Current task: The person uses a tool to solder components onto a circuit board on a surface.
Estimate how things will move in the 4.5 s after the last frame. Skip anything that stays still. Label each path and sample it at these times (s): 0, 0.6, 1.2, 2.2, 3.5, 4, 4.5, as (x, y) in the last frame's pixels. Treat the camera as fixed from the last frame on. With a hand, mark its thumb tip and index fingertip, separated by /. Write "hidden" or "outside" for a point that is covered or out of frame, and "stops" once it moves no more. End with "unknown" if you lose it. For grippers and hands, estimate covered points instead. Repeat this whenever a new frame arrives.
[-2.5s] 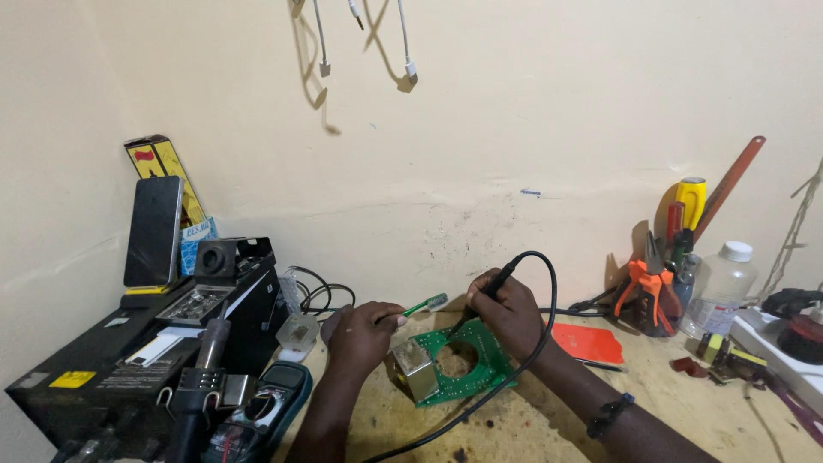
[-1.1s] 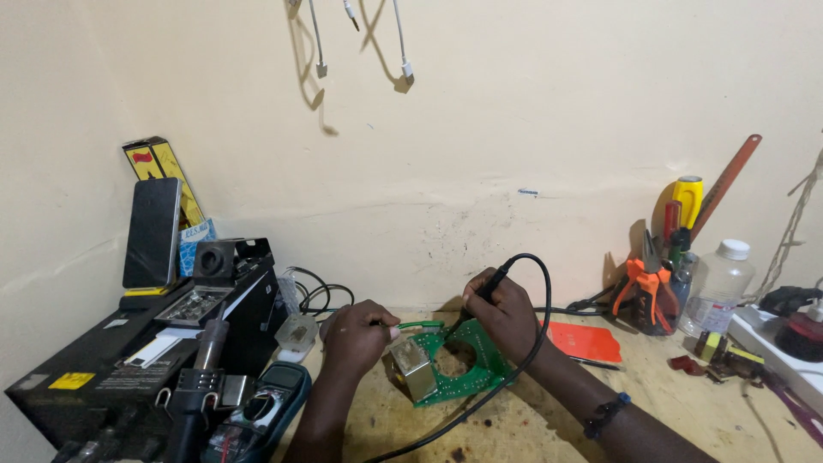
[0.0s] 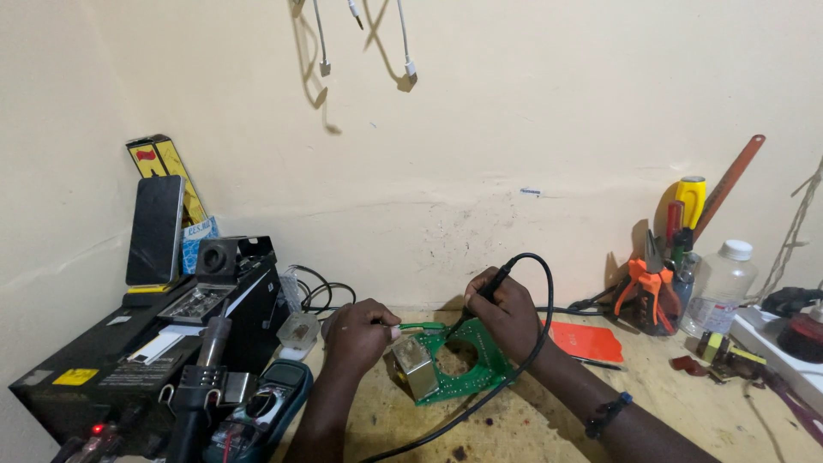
green toothbrush: (414, 325) (414, 326) (389, 311) (407, 321) stops
left hand: (397, 330)/(395, 320) (396, 331)/(397, 322) (364, 316)/(373, 315) (393, 323)/(392, 315) stops

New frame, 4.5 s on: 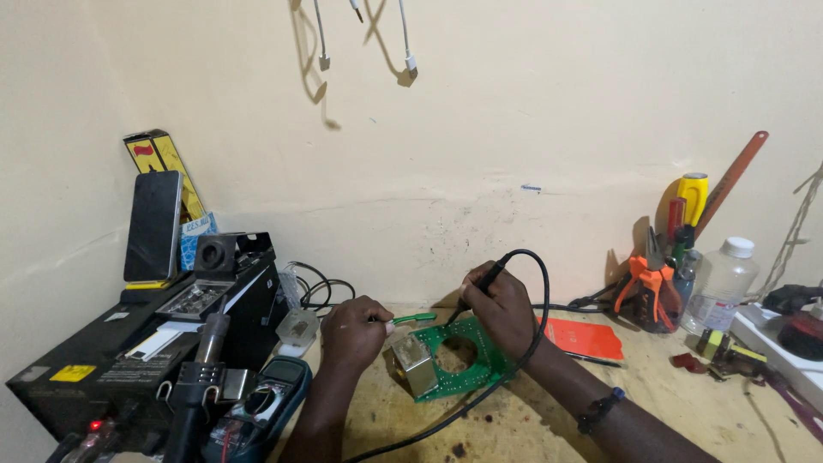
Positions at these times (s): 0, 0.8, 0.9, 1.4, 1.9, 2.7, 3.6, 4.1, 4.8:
black soldering iron: (480, 286) (475, 289) (474, 288) (474, 289) (476, 290) (476, 289) (501, 273) (492, 280) (479, 288)
left hand: (391, 322)/(391, 315) (391, 324)/(391, 317) (391, 324)/(390, 318) (391, 325)/(391, 317) (395, 325)/(394, 316) (394, 326)/(393, 317) (375, 313)/(381, 309) (378, 319)/(389, 318) (389, 311)/(387, 303)
right hand: (461, 286)/(462, 291) (456, 285)/(455, 293) (457, 288)/(456, 294) (457, 286)/(455, 293) (458, 288)/(459, 292) (460, 285)/(458, 290) (486, 266)/(485, 275) (472, 273)/(472, 281) (460, 287)/(463, 291)

